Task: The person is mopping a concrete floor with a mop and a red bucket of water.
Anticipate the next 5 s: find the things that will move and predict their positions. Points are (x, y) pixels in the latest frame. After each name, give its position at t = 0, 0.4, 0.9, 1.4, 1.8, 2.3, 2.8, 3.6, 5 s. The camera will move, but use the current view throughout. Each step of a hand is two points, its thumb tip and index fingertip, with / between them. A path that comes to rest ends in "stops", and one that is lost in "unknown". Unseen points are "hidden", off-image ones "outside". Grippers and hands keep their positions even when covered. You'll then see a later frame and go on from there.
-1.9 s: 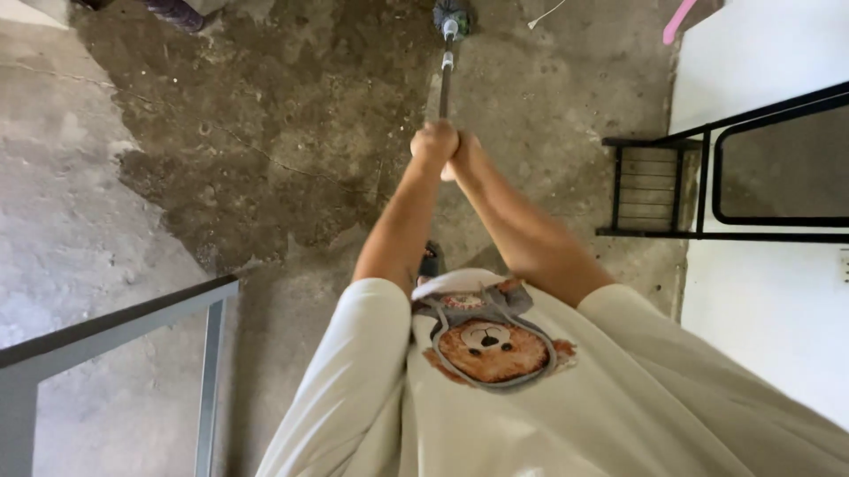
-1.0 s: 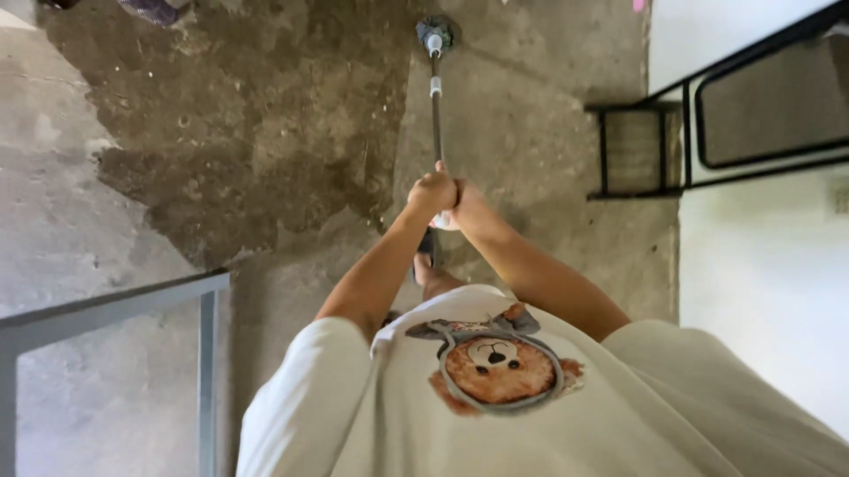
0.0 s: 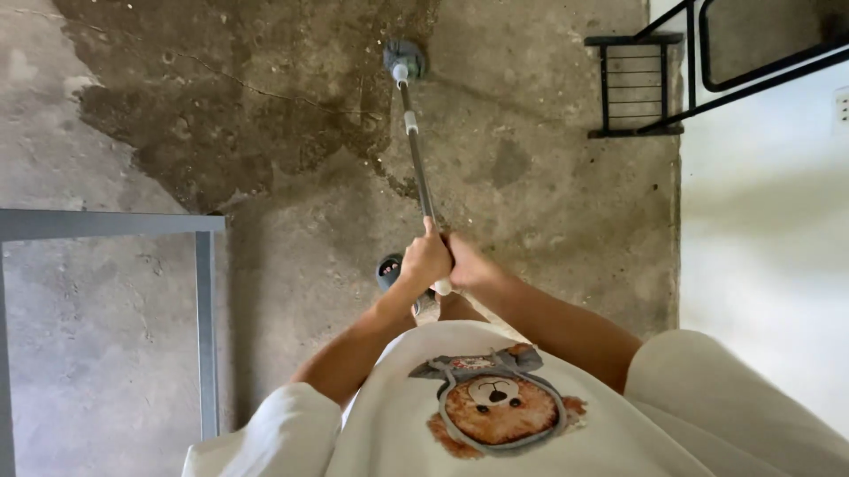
spin mop with metal handle: (411, 127) (412, 110) (440, 81) outside outside (496, 13) (519, 40) outside outside
left hand: (442, 240)/(419, 208) (429, 225)/(417, 190) (444, 184)/(431, 157) (464, 95)/(455, 82) (489, 60)/(482, 41) (488, 126)/(481, 101) (496, 139)/(498, 117) (586, 53)/(589, 26) (608, 51)/(608, 34)
right hand: (436, 230)/(423, 237) (427, 235)/(414, 245) (435, 195)/(422, 199) (462, 92)/(448, 98) (480, 62)/(470, 60) (483, 128)/(472, 125) (489, 137)/(480, 139) (592, 47)/(586, 43) (613, 52)/(601, 39)

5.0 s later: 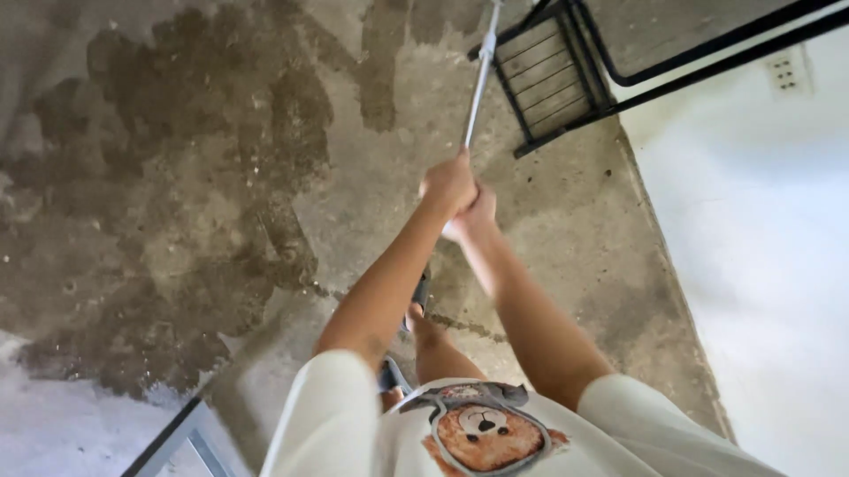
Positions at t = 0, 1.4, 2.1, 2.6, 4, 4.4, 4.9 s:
spin mop with metal handle: (487, 54) (354, 134) (317, 152) (283, 109) (336, 267) (389, 307) (438, 240)
left hand: (465, 177)/(460, 147) (360, 281)/(353, 261) (372, 290)/(363, 278) (344, 230)/(340, 224) (386, 366)/(378, 350) (438, 437)/(415, 406) (480, 324)/(459, 299)
right hand: (472, 175)/(450, 170) (361, 264)/(352, 281) (359, 280)/(349, 295) (347, 210)/(339, 227) (400, 336)/(393, 346) (440, 404)/(432, 412) (480, 323)/(473, 338)

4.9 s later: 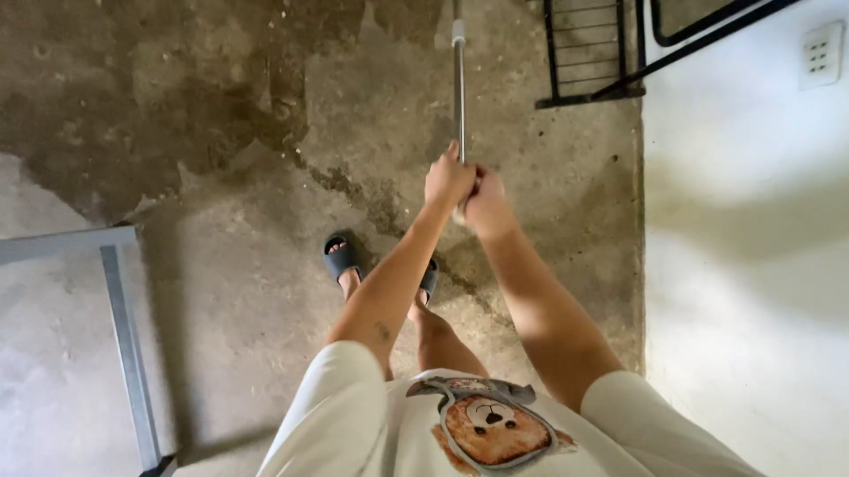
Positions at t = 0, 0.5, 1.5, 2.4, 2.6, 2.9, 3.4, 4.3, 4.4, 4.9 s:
spin mop with metal handle: (459, 44) (471, 68) (509, 77) (516, 152) (532, 115) (524, 118) (518, 137) (554, 169) (564, 156) (614, 84)
left hand: (466, 166)/(453, 138) (472, 198)/(460, 170) (488, 199)/(479, 175) (485, 279)/(473, 252) (509, 236)/(495, 211) (493, 251)/(483, 225) (484, 255)/(476, 227) (480, 300)/(482, 274) (486, 283)/(487, 259) (539, 177)/(540, 163)
right hand: (466, 165)/(455, 172) (476, 202)/(463, 202) (497, 204)/(484, 202) (489, 282)/(473, 276) (498, 237)/(485, 242) (491, 247)/(478, 249) (488, 256)/(473, 256) (477, 282)/(466, 284) (480, 265)/(466, 268) (539, 171)/(525, 175)

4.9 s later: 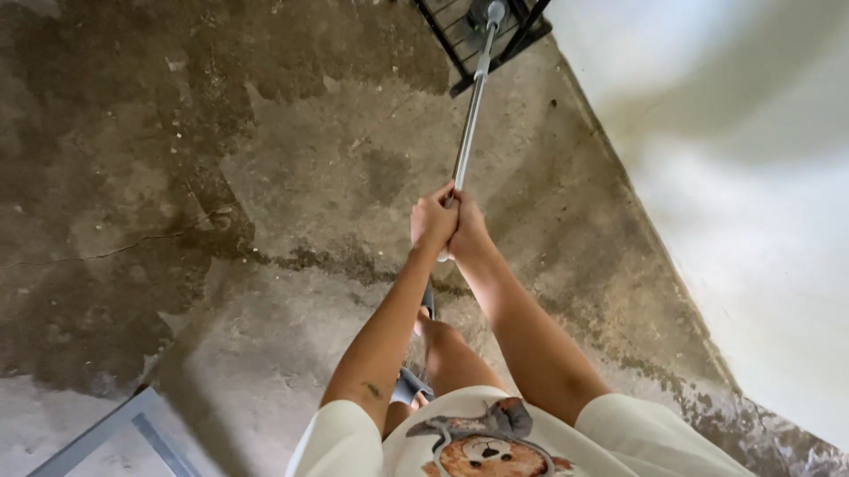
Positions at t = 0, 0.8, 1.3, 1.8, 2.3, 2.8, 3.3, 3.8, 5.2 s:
spin mop with metal handle: (482, 72) (412, 132) (360, 271) (342, 267) (334, 248) (316, 284) (272, 300) (231, 283) (267, 354)
left hand: (455, 197)/(452, 181) (402, 274)/(398, 258) (375, 422)/(369, 402) (382, 382)/(346, 358) (397, 353)/(401, 362) (389, 422)/(395, 418) (365, 413)/(370, 400) (353, 374)/(353, 375) (368, 434)/(375, 430)
right hand: (456, 186)/(444, 198) (402, 258)/(389, 270) (384, 381)/(372, 391) (378, 374)/(365, 394) (394, 353)/(385, 375) (394, 399)/(387, 421) (361, 397)/(359, 420) (345, 367)/(342, 393) (365, 426)/(369, 437)

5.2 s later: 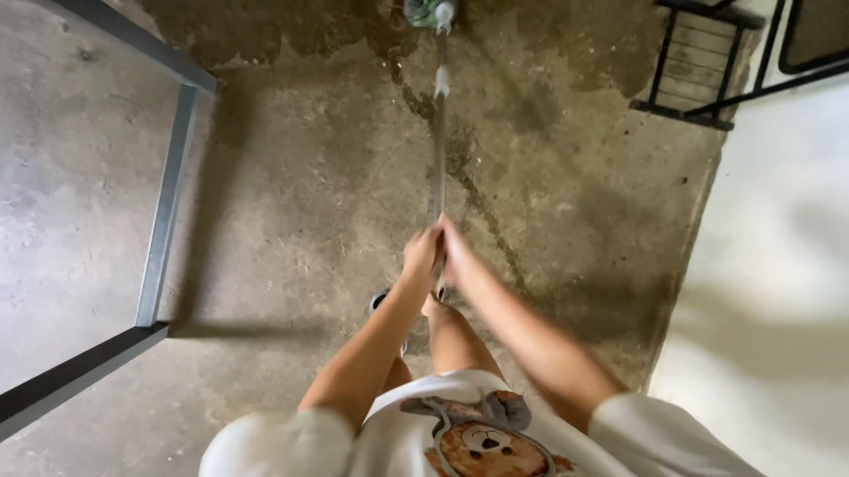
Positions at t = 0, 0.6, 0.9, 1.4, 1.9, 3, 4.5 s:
spin mop with metal handle: (442, 89) (414, 115) (405, 72) (385, 124) (354, 182) (262, 138) (328, 176)
left hand: (435, 226)/(439, 229) (409, 277)/(416, 271) (405, 211)/(413, 208) (395, 256)/(401, 265) (375, 328)/(383, 325) (330, 278)/(335, 271) (400, 283)/(408, 282)
right hand: (443, 216)/(430, 231) (418, 254)/(404, 278) (412, 193)/(398, 221) (400, 241)/(384, 261) (377, 302)/(374, 320) (326, 254)/(321, 285) (403, 276)/(394, 288)

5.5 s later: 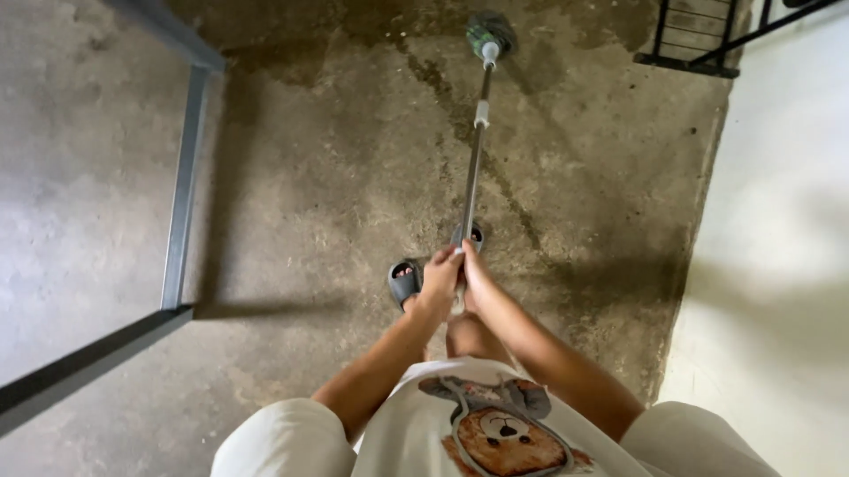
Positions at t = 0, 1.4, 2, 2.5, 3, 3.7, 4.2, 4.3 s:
spin mop with metal handle: (482, 119) (524, 101) (523, 66) (560, 60) (574, 79) (600, 76) (618, 123) (635, 105)
left hand: (460, 252)/(461, 246) (463, 240)/(469, 237) (489, 204)/(491, 205) (508, 181)/(509, 184) (515, 189)/(515, 194) (532, 180)/(533, 186) (527, 231)/(520, 230) (544, 201)/(539, 207)
right hand: (465, 240)/(448, 251) (472, 228)/(457, 237) (494, 193)/(471, 202) (501, 200)/(486, 202) (501, 217)/(490, 215) (532, 186)/(504, 192) (544, 237)/(521, 235) (563, 212)/(540, 211)

